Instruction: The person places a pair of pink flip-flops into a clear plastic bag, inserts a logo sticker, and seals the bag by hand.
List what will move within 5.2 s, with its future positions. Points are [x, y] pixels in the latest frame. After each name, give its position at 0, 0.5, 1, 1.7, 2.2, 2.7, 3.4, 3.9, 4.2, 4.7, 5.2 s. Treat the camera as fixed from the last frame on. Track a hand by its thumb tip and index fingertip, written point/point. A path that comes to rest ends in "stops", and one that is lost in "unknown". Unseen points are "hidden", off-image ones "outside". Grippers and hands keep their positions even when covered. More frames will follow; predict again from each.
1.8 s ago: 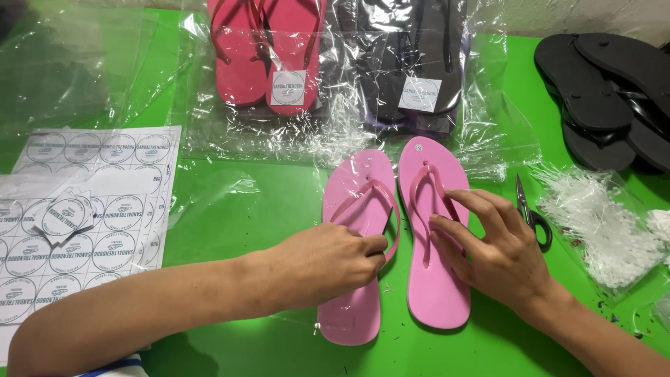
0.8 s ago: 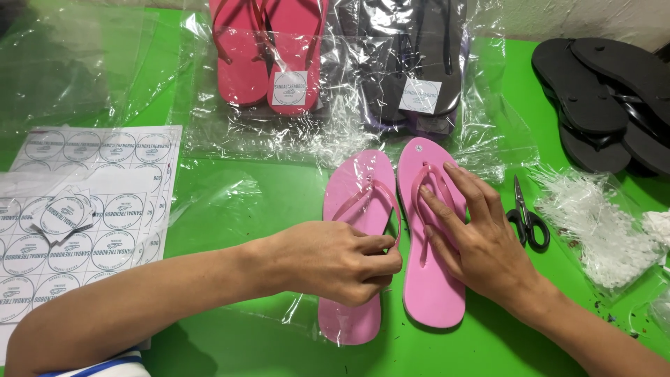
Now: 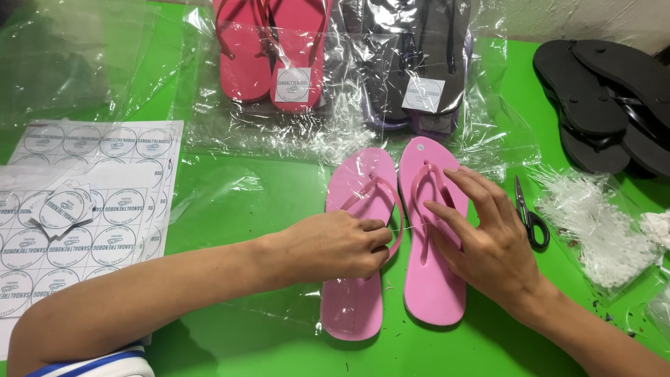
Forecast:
thin white plastic tag fastener: [408, 227] [422, 217] [418, 220] [414, 225] [410, 225] [412, 224] [413, 226] [409, 232] [411, 230] [412, 229] [405, 242]
left hand: [369, 269]/[375, 251] [402, 216]/[415, 210] [404, 214]/[414, 212] [407, 225]/[415, 217] [406, 224]/[410, 219] [408, 224]/[409, 220] [411, 224]/[411, 222] [408, 230]/[407, 233] [409, 230]/[408, 231] [404, 223]/[416, 226] [327, 224]/[355, 147]
right hand: [428, 228]/[435, 212] [436, 226]/[442, 217] [427, 224]/[430, 218] [418, 231]/[423, 223] [414, 230]/[421, 223] [415, 230]/[420, 218] [415, 230]/[424, 223] [412, 233]/[421, 228] [414, 232]/[421, 225] [440, 222]/[457, 192] [435, 215]/[444, 187]

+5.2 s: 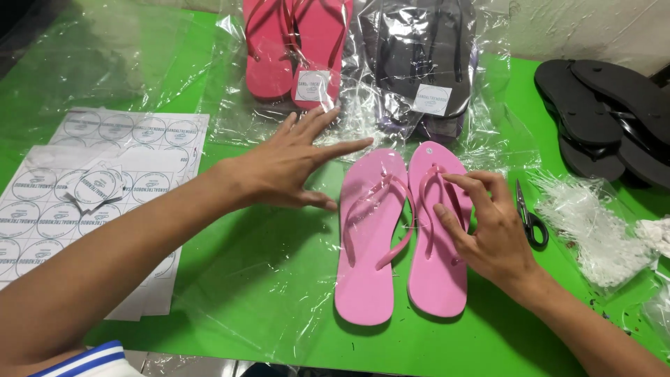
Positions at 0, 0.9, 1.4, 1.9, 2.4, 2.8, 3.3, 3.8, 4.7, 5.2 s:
pair of pink flip-flops: [403, 232] [404, 233] [404, 233] [404, 233] [404, 233] [404, 233] [404, 233] [404, 233] [422, 282] [422, 284]
clear plastic bag: [277, 239] [387, 134] [359, 123] [355, 108] [345, 135] [345, 133] [346, 127] [342, 131] [336, 141] [335, 144]
left hand: [339, 210]/[368, 140] [341, 175]/[356, 114] [373, 232]/[405, 193] [379, 203]/[399, 161] [360, 240]/[356, 197] [354, 237]/[364, 205] [327, 220]/[334, 226] [312, 203]/[356, 184] [315, 219]/[324, 215] [317, 229]/[325, 220]
right hand: [440, 206]/[449, 181] [440, 33]/outside [443, 4]/outside [455, 1]/outside [444, 261]/[450, 238] [411, 236]/[439, 208] [453, 204]/[442, 209] [424, 231]/[447, 196] [431, 299]/[447, 260] [424, 287]/[443, 261]

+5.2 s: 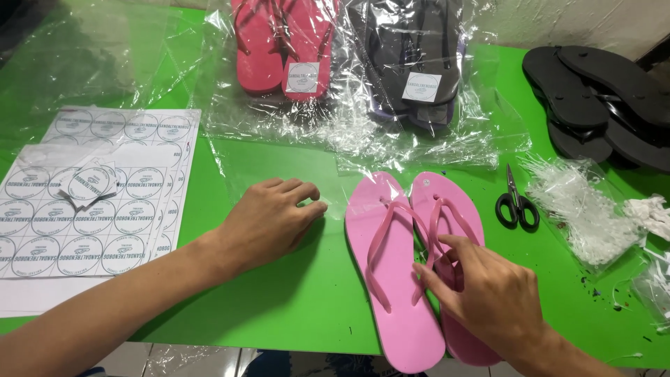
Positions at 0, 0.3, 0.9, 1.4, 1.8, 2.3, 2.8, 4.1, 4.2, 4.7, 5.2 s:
pair of pink flip-flops: [418, 267] [418, 268] [443, 298] [435, 304] [391, 298] [415, 254] [368, 197] [323, 80] [320, 75] [333, 145] [339, 133]
clear plastic bag: [330, 136] [327, 137] [316, 147] [310, 148] [307, 141] [315, 136] [322, 115] [317, 86] [314, 84] [318, 140] [329, 136]
left hand: [313, 218]/[321, 208] [313, 217]/[319, 210] [317, 218]/[303, 207] [301, 213]/[295, 218] [295, 196]/[308, 198] [312, 200]/[333, 171] [339, 211]/[360, 177] [312, 211]/[370, 164] [322, 217]/[362, 178] [238, 87]/[205, 79] [298, 133]/[274, 87]
right hand: [420, 270]/[438, 244] [434, 258]/[442, 252] [457, 290]/[456, 272] [473, 310]/[468, 285] [410, 287]/[402, 275] [420, 235]/[421, 220] [377, 172]/[385, 179] [333, 53]/[335, 58] [333, 46]/[333, 45] [338, 126]/[333, 123] [346, 109]/[352, 112]

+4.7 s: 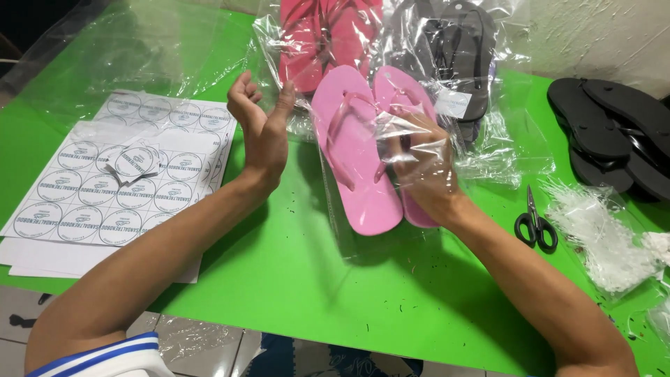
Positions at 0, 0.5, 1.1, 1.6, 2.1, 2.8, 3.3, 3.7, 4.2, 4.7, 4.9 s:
pair of pink flip-flops: [377, 147] [380, 137] [378, 140] [394, 124] [382, 115] [363, 160] [363, 160] [363, 160] [364, 155] [360, 161] [360, 161]
clear plastic bag: [361, 141] [367, 140] [372, 140] [387, 136] [391, 140] [370, 192] [367, 191] [369, 199] [369, 198] [363, 204] [363, 202]
left hand: [291, 86]/[256, 76] [341, 133]/[318, 90] [317, 114]/[341, 106] [436, 333]/[433, 258] [448, 333]/[439, 253] outside/[373, 339] [389, 346]/[371, 327] [386, 370]/[395, 313] outside/[390, 317] [166, 192]/[176, 159] [140, 185]/[141, 177]
right hand: [381, 131]/[374, 128] [385, 116]/[390, 120] [386, 115]/[390, 114] [397, 103]/[401, 108] [388, 93]/[388, 104] [417, 321]/[417, 320] [398, 345]/[387, 319] [421, 312]/[383, 272] [408, 285]/[383, 240] [414, 302]/[382, 268] [409, 304]/[381, 270]

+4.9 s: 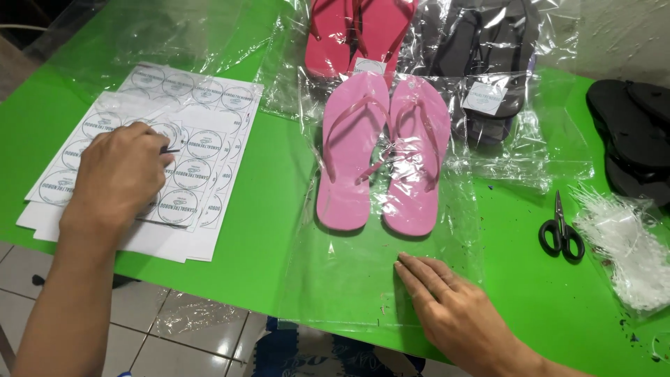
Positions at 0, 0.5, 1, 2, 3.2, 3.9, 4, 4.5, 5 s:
clear plastic bag: [384, 196] [383, 198] [385, 198] [395, 206] [392, 201] [395, 199] [395, 199] [395, 199] [396, 206]
square white logo sticker: hidden hidden [167, 133] [413, 320] [419, 212] [424, 215] stops
left hand: [162, 162]/[163, 154] [139, 160]/[163, 125] [132, 148]/[153, 155] [388, 291]/[403, 286] [377, 261]/[381, 265] [351, 320]/[382, 283] [338, 365]/[359, 288] [294, 306]/[310, 297] [309, 324]/[324, 303]
right hand: [423, 304]/[398, 267] [424, 307]/[398, 270] [413, 308]/[396, 271] [418, 329]/[415, 312] [437, 253]/[414, 213] [448, 336]/[433, 310] [471, 346]/[474, 324] [502, 329]/[483, 307] [498, 336]/[485, 315]

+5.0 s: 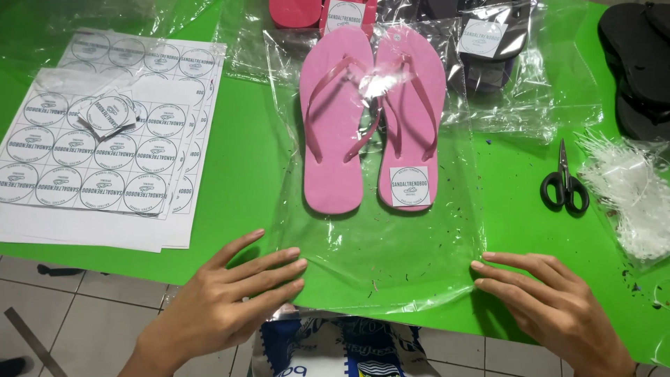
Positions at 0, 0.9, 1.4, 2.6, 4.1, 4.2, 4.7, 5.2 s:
pair of pink flip-flops: [372, 118] [372, 118] [372, 118] [372, 118] outside outside outside outside
clear plastic bag: [375, 176] [374, 173] [372, 168] [367, 161] outside outside outside outside
square white logo sticker: [409, 186] [409, 186] [409, 186] [409, 186] [506, 54] [521, 10] [495, 23] [495, 23]
left hand: [293, 307]/[306, 286] [278, 296]/[285, 276] [273, 269]/[268, 269] [279, 287]/[299, 252] outside outside outside [423, 97]/[447, 98]
right hand: [494, 299]/[480, 281] [485, 299]/[479, 279] [481, 281]/[479, 270] [486, 307]/[455, 266] [591, 3]/outside outside outside outside

